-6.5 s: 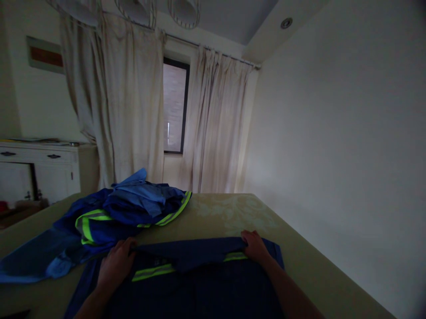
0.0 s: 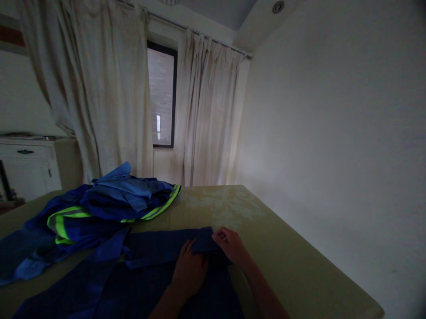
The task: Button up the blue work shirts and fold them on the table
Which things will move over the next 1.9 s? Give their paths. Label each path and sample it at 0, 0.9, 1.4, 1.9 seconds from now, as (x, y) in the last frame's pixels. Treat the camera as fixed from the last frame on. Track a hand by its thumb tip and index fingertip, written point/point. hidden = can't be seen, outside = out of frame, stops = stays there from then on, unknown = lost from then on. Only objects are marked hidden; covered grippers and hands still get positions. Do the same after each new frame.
navy blue work shirt: (153, 276) (144, 279) (144, 277) (139, 279)
left hand: (206, 255)/(210, 245) (182, 250)/(185, 244) (196, 256)/(197, 239) (187, 259)/(194, 242)
right hand: (213, 234)/(214, 238) (206, 244)/(210, 249) (204, 242)/(203, 229) (199, 252)/(203, 233)

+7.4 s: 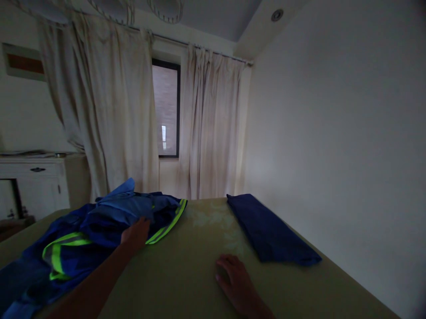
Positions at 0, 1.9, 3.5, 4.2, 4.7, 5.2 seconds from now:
light blue work shirt with neon stripe: hidden (217, 294) outside outside (184, 310) (179, 306)

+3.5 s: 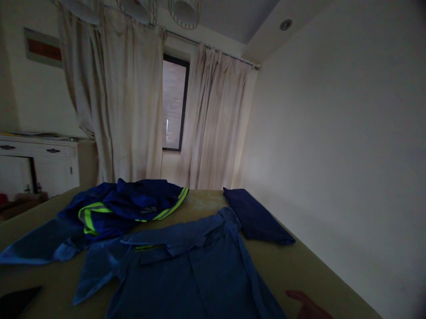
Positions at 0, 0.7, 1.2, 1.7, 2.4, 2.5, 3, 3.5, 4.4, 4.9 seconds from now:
light blue work shirt with neon stripe: (186, 273) (186, 273) (183, 268) (179, 265) (183, 264) (185, 264) (188, 265) (188, 260) (185, 267) (185, 264)

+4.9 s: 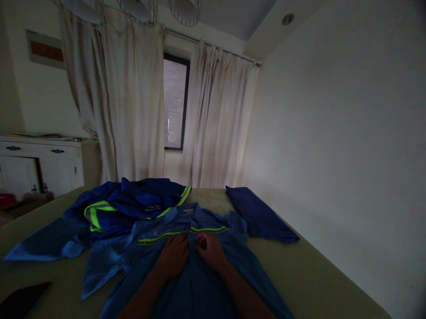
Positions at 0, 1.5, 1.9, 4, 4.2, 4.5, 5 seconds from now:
left hand: (187, 249)/(194, 241) (201, 263)/(195, 275) (206, 259)/(197, 270) (209, 314)/(220, 305) (194, 310)/(210, 304) unknown
right hand: (198, 249)/(195, 242) (201, 284)/(202, 291) (202, 283)/(207, 281) unknown

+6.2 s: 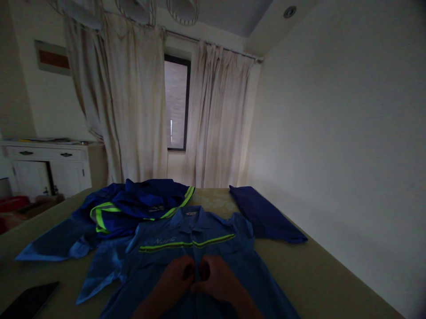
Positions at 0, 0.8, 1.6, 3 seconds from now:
right hand: (196, 290)/(200, 276) (204, 272)/(203, 268) (203, 268)/(203, 277) (208, 275)/(204, 268)

